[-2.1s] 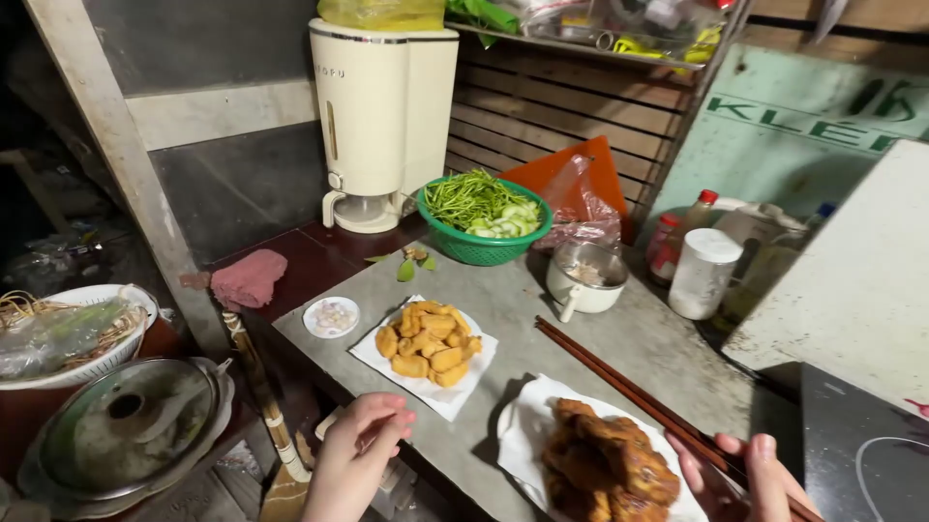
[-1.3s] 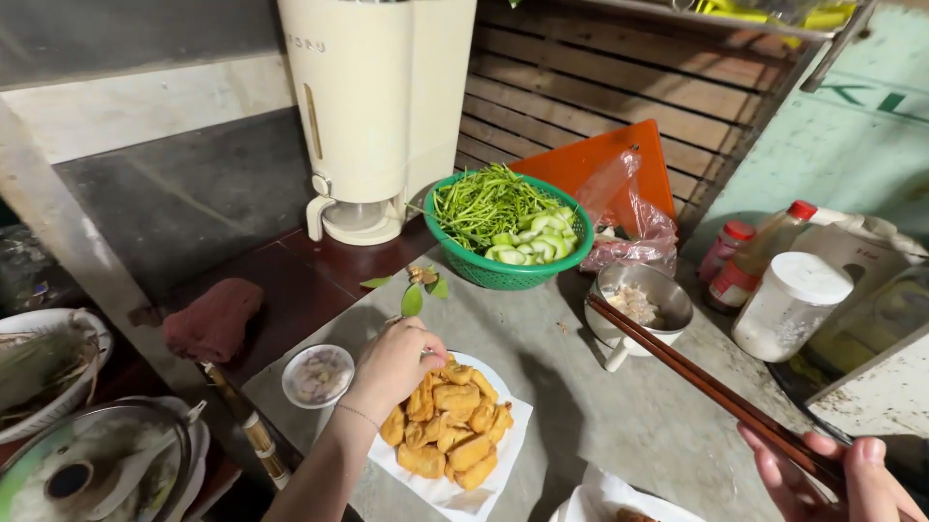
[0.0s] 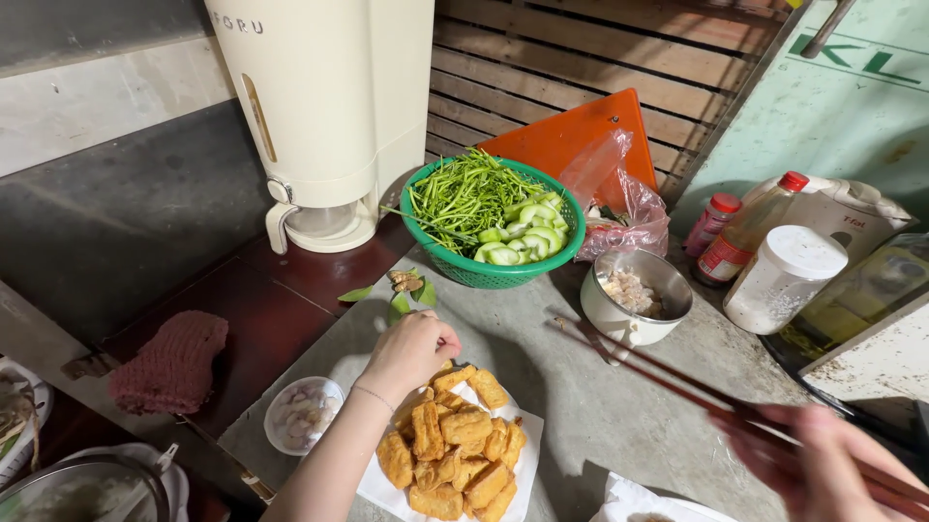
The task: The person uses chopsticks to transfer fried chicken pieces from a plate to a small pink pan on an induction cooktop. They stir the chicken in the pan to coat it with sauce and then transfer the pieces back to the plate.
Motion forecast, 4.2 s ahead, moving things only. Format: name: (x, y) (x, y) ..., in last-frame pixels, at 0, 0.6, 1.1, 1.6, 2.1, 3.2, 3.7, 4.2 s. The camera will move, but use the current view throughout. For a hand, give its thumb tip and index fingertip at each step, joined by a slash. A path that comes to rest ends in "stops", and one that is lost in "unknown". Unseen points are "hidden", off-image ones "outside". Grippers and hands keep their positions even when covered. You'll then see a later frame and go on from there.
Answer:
pair of dark wooden chopsticks: (733, 413) (713, 400) (678, 384) (696, 402) (626, 405) (646, 380) (648, 369) (656, 376)
golden fried tofu piece: (453, 377) hidden hidden (431, 366) (435, 362) (461, 367) (454, 374) (464, 368)
left hand: (448, 348)/(451, 358) (451, 375)/(448, 377) (458, 366)/(459, 359) (424, 372)/(415, 353) (423, 378)/(422, 360) (454, 381)/(454, 363) (452, 372)/(437, 363) (470, 382)/(448, 378)
right hand: (820, 420)/(777, 421) (767, 388)/(735, 395) (715, 369)/(691, 380) (725, 379)/(698, 406) (649, 380)/(628, 397) (669, 344)/(652, 369) (672, 335)/(655, 357) (683, 343)/(664, 366)

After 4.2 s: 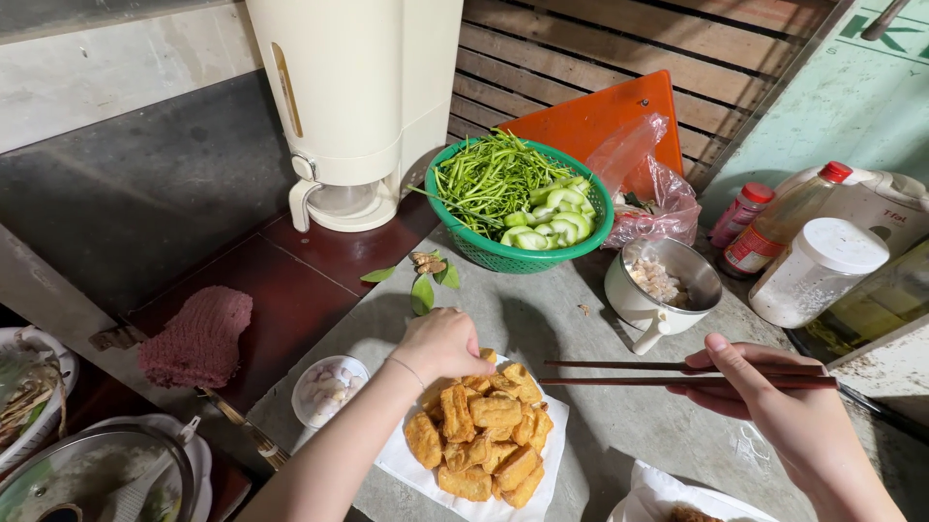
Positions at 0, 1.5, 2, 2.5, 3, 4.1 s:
pair of dark wooden chopsticks: (688, 374) (767, 422) (828, 485) outside outside (812, 486)
left hand: (490, 371)/(467, 366) (468, 352)/(460, 348) (543, 395)/(541, 395) (537, 428)/(539, 415) (545, 432)/(539, 401) (362, 415)/(361, 401)
right hand: (719, 342)/(696, 364) (812, 395)/(785, 415) (911, 467)/(844, 489) outside outside outside

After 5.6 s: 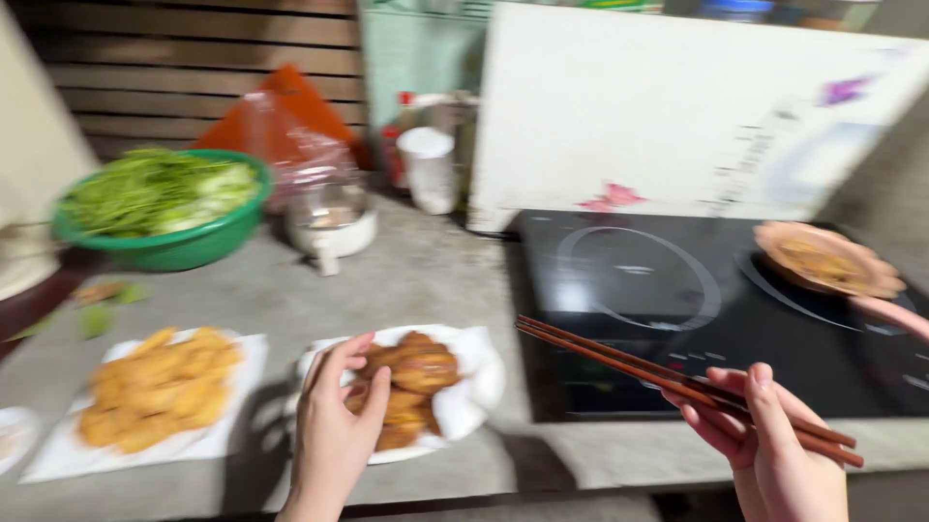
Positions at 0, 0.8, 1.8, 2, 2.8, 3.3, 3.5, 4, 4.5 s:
pair of dark wooden chopsticks: (688, 387) outside outside outside outside outside outside outside outside
sauce-coated chicken wing: hidden (898, 251) (882, 250) (902, 245) outside (857, 258) (894, 249) (902, 249) (920, 245)
sauce-coated chicken wing: hidden (809, 265) (809, 265) (809, 265) (809, 265) (809, 265) (809, 265) (830, 267) (833, 261)
left hand: (385, 381)/(373, 340) (701, 328)/(705, 306) (738, 315)/(729, 294) (732, 319)/(722, 300) (764, 326)/(756, 310) (758, 316)/(748, 302) (750, 316)/(741, 302) (758, 312)/(750, 297) (766, 308)/(758, 294)
right hand: (769, 373)/(723, 384) outside outside outside outside outside outside outside outside

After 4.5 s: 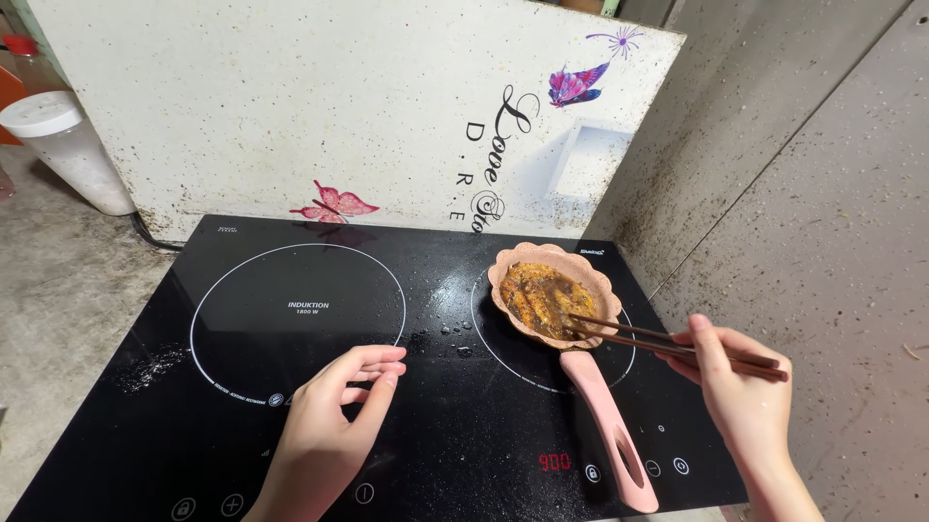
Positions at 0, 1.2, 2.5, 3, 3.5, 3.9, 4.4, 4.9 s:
pair of dark wooden chopsticks: (675, 345) (694, 341) (624, 293) (641, 286) (661, 305) (696, 303) (671, 305) (632, 325)
sauce-coated chicken wing: (578, 304) (576, 307) (572, 310) (552, 281) (559, 282) (573, 283) (562, 285) (562, 285)
left hand: (391, 386)/(400, 362) (405, 370)/(414, 345) (362, 368)/(373, 343) (338, 373)/(350, 350) (360, 366)/(369, 340) (365, 371)/(376, 346) (361, 367)/(370, 344) (369, 378)/(380, 349)
right hand: (696, 323)/(680, 342) (764, 321)/(730, 344) (627, 293)/(627, 293) (639, 273)/(642, 282) (680, 285)/(668, 304) (756, 278)/(734, 299) (701, 284)/(682, 303) (657, 317)/(645, 315)

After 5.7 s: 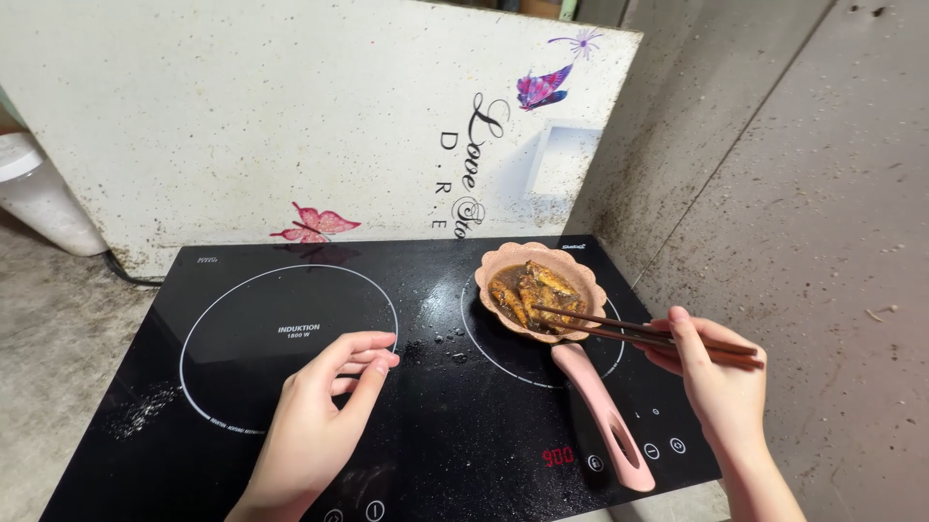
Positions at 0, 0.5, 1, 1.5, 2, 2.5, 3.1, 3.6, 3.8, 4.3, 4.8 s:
pair of dark wooden chopsticks: (647, 336) (697, 384) (726, 414) (722, 456) (699, 361) (666, 318) (681, 367) (752, 481) outside outside (712, 412)
left hand: (382, 373)/(391, 347) (432, 396)/(437, 374) (448, 436)/(448, 409) (385, 479)/(384, 439) (359, 488)/(359, 450) (397, 452)/(395, 420) outside outside outside outside outside
right hand: (678, 315)/(658, 327) (773, 372)/(732, 378) (829, 414)/(755, 419) (800, 476)/(752, 472) (734, 345)/(715, 356) (682, 304)/(672, 313) (727, 369)/(714, 382) (824, 478)/(780, 465) outside outside (749, 411)/(732, 396)

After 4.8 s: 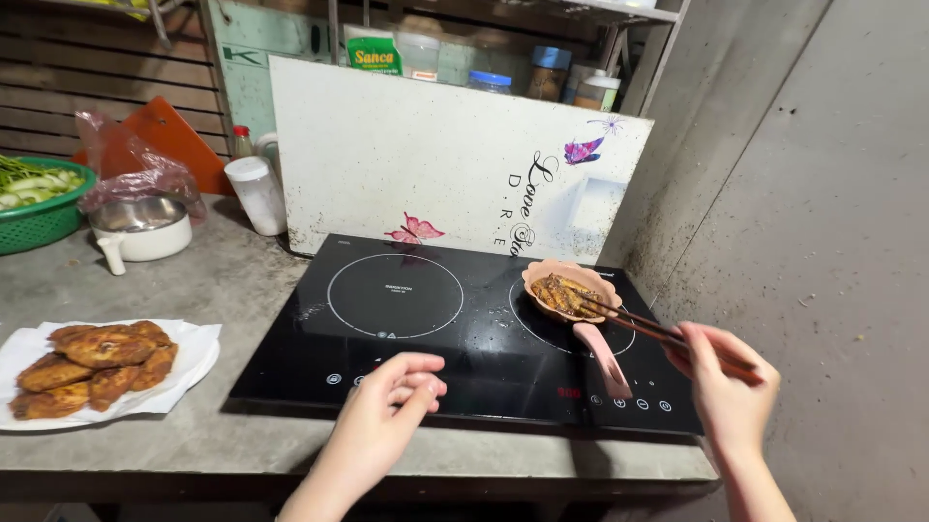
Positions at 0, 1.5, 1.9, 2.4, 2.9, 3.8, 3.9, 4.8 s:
pair of dark wooden chopsticks: (668, 336) (659, 303) (657, 305) (656, 303) (522, 254) (48, 261) (39, 265) (235, 216)
sauce-coated chicken wing: (581, 293) (574, 291) (574, 293) (563, 291) (404, 244) (76, 379) (79, 381) hidden
left hand: (430, 392)/(439, 372) (464, 345)/(471, 328) (460, 342)/(467, 323) (449, 346)/(458, 326) (290, 377)/(303, 354) outside outside (78, 369)/(106, 349)
right hand: (689, 331)/(682, 327) (685, 279)/(675, 294) (688, 281)/(677, 296) (687, 281)/(677, 295) (566, 226)/(557, 241) (35, 231)/(55, 246) (21, 232)/(43, 246) (236, 177)/(246, 193)

